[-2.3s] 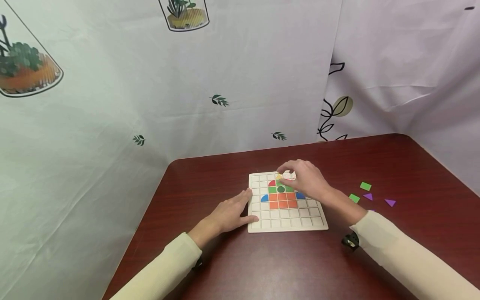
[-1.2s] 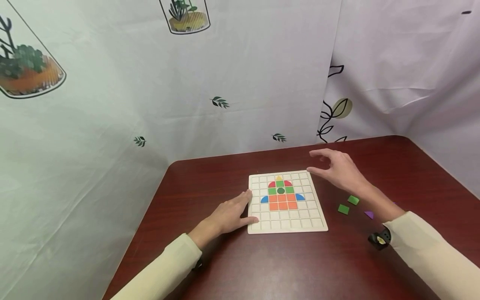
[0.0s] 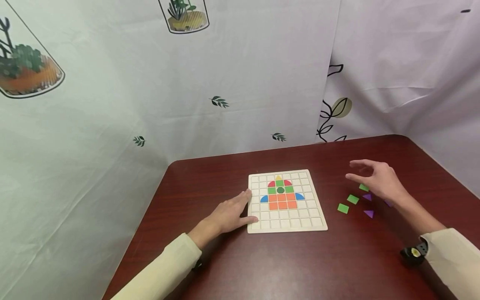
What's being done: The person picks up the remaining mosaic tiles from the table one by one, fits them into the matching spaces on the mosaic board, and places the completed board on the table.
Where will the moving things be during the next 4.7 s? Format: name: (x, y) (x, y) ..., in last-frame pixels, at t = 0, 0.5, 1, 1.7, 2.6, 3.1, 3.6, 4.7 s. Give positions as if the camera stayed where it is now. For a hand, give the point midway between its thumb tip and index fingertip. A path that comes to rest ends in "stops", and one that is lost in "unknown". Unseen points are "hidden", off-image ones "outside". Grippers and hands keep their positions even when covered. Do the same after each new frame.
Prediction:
green square tile: (364, 187) (364, 187) (364, 187) (364, 187) (365, 187) (361, 183) (356, 175) (334, 169)
right hand: (348, 171) (360, 178) (365, 183) (365, 187) (366, 187) (362, 183) (356, 175) (334, 170)

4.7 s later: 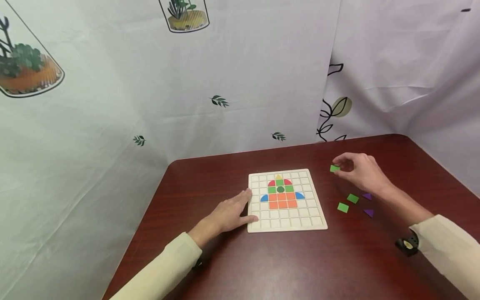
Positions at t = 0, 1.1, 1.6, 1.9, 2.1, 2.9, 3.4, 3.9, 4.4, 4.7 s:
green square tile: (335, 168) (310, 187) (303, 197) (301, 201) stops
right hand: (334, 169) (308, 189) (300, 199) (299, 201) (299, 202) (299, 204) (300, 205) (300, 191) (309, 174) (321, 165)

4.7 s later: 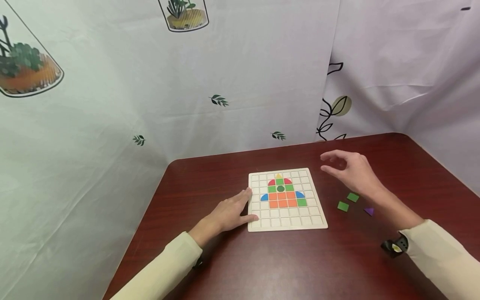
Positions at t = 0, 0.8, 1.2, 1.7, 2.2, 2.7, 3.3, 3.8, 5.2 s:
purple triangle tile: (368, 195) (368, 195) (368, 195) (368, 195) (367, 195) (367, 195) (368, 195) (367, 196) (350, 172)
right hand: (321, 164) (356, 166) (367, 176) (370, 190) (368, 193) (369, 195) (367, 194) (366, 193) (350, 170)

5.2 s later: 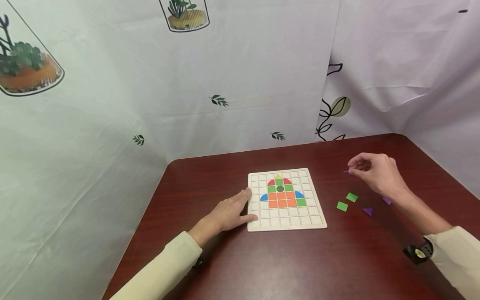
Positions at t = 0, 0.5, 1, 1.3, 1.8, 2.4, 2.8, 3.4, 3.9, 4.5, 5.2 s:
purple triangle tile: (349, 172) (333, 173) (319, 182) (313, 191) (307, 204) (305, 211) stops
right hand: (349, 170) (335, 170) (320, 179) (313, 189) (306, 200) (304, 208) (302, 211) (301, 208) (303, 209) (303, 210) (312, 189)

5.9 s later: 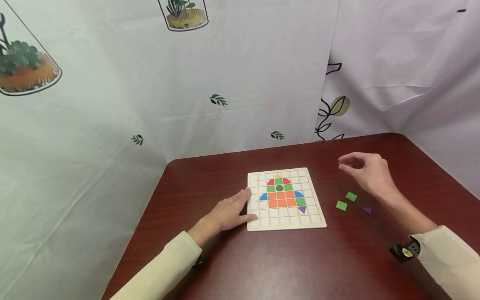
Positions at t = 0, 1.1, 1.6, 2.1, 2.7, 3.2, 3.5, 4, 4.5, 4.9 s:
green square tile: (351, 197) (351, 197) (350, 196) (351, 196) (351, 196) (351, 196) (350, 196) (349, 192) (343, 183) (334, 177)
right hand: (340, 164) (353, 191) (353, 196) (354, 198) (352, 198) (352, 198) (352, 197) (350, 193) (345, 184) (336, 178)

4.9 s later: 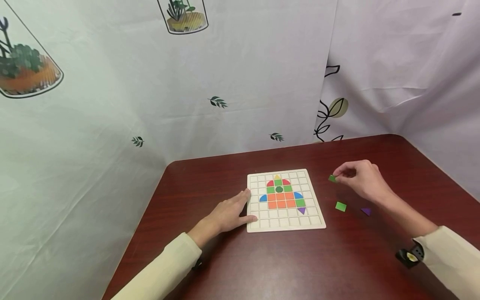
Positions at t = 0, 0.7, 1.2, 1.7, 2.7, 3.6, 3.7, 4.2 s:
green square tile: (333, 178) (312, 179) (298, 185) (288, 199) (284, 212) stops
right hand: (335, 179) (313, 180) (299, 186) (287, 200) (282, 211) (280, 212) (281, 212) (281, 206)

